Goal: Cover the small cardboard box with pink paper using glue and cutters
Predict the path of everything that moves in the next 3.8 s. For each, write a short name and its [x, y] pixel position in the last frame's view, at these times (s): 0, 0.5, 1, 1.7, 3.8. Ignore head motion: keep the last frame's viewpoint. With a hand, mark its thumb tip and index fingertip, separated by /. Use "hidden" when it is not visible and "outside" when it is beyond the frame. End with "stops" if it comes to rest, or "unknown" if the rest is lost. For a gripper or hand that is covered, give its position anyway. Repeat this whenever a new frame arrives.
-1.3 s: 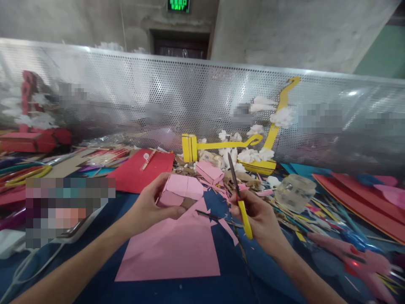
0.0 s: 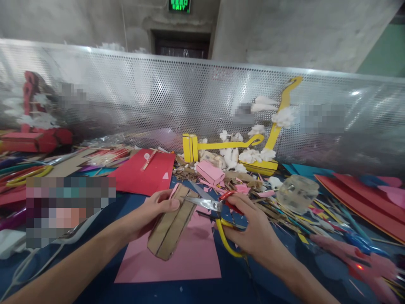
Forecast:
left hand: [183, 202]/[189, 198] [182, 203]/[186, 199] [183, 203]/[184, 198] [183, 208]/[185, 202] [182, 194]/[187, 207]
right hand: [224, 219]/[221, 205] [222, 220]/[220, 209] [225, 222]/[220, 219] [225, 222]/[223, 220] [218, 219]/[221, 214]

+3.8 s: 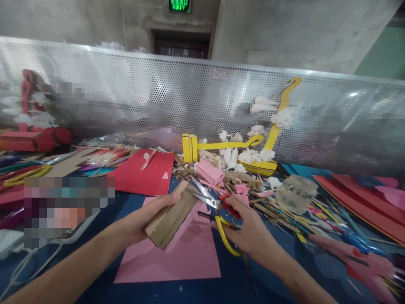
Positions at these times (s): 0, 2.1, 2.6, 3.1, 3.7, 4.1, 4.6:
scissors with red and yellow handles: [218, 207] [229, 212] [219, 208] [217, 211] [215, 213] [217, 213] hidden
left hand: [182, 195]/[187, 208] [181, 193]/[185, 212] [183, 197]/[182, 202] [186, 205]/[183, 200] [184, 206]/[178, 197] [184, 205]/[179, 195] [183, 203]/[182, 190]
right hand: [218, 219]/[221, 214] [218, 227]/[220, 204] [223, 221]/[221, 210] [221, 225]/[220, 217] [223, 226]/[222, 226] [222, 222]/[226, 227] unknown

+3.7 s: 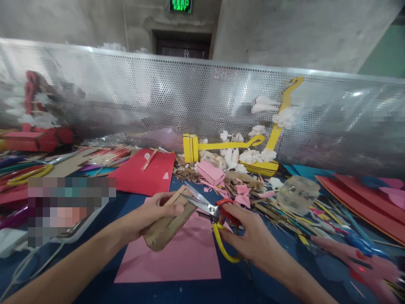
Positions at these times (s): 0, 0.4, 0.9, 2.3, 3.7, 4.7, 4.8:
small cardboard box partly covered in pink paper: [170, 219] [170, 218] [175, 214] [178, 187] [183, 200] [177, 194] [178, 195]
scissors with red and yellow handles: [216, 214] [217, 213] hidden [234, 191] [237, 206] [240, 205] [240, 205]
slim dark craft knife: [207, 215] [207, 215] [207, 215] [207, 215] [207, 215] [260, 184] [251, 191]
left hand: [185, 206]/[178, 197] [185, 205]/[180, 195] [183, 203]/[183, 190] [184, 201]/[173, 169] [185, 208]/[190, 192] [180, 195]/[181, 181] [181, 195]/[181, 182]

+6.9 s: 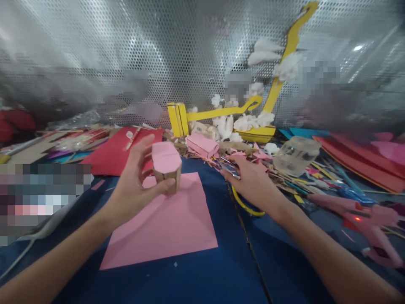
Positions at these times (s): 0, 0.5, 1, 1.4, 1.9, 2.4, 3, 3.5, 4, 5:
small cardboard box partly covered in pink paper: [166, 167] [170, 172] [179, 182] [167, 168] [139, 153] [158, 158] [165, 162] [159, 155] [152, 153] [180, 182]
slim dark craft knife: [229, 171] [206, 181] [211, 179] [230, 150] [202, 176] [212, 165] [202, 184] [208, 165] stops
left hand: [173, 180]/[158, 139] [177, 184]/[164, 145] [176, 183]/[171, 152] [160, 160]/[160, 159] [132, 151]/[124, 142] [150, 158]/[142, 144] [157, 163]/[151, 147] [150, 158]/[142, 143] [144, 155]/[136, 139] [170, 180]/[175, 163]
right hand: [225, 170]/[226, 161] [203, 184]/[195, 169] [200, 177]/[196, 164] [227, 151]/[220, 147] [207, 180]/[199, 177] [214, 172]/[206, 172] [198, 184]/[188, 176] [193, 186]/[190, 178] [199, 181]/[189, 162] [213, 169]/[202, 168]

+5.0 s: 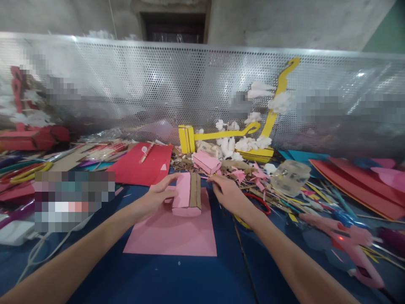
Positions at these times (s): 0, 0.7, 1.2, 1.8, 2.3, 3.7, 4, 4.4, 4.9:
slim dark craft knife: [209, 179] [211, 179] [224, 170] [226, 179] [215, 187] [212, 205] [205, 201] [203, 200] [204, 205]
left hand: [179, 191]/[183, 177] [186, 214]/[192, 172] [188, 218]/[193, 179] stops
right hand: [215, 184]/[205, 183] [221, 191]/[213, 191] [231, 175]/[223, 170] [220, 179]/[215, 180] [210, 186]/[208, 194] [211, 206]/[208, 207] [208, 207]/[202, 206] [207, 209]/[200, 209] [207, 214]/[200, 215]

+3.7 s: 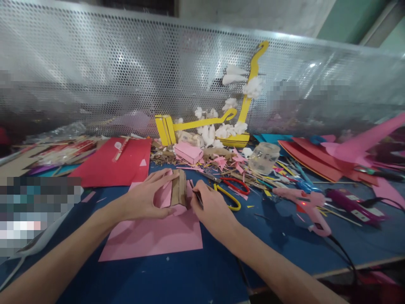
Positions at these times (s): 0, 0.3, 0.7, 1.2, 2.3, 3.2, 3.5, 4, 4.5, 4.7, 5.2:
slim dark craft knife: [197, 195] [190, 192] [188, 191] [188, 196] [191, 213] [194, 232] [195, 234] [231, 213] [226, 217] [229, 216] [229, 209]
right hand: [195, 196]/[192, 197] [193, 197]/[186, 198] [192, 199]/[185, 201] [192, 205]/[186, 207] [198, 233]/[189, 238] [205, 265]/[190, 260] [206, 266]/[190, 264] [228, 213]/[221, 211] [222, 220]/[213, 217] [224, 220]/[215, 216] [226, 213]/[216, 214]

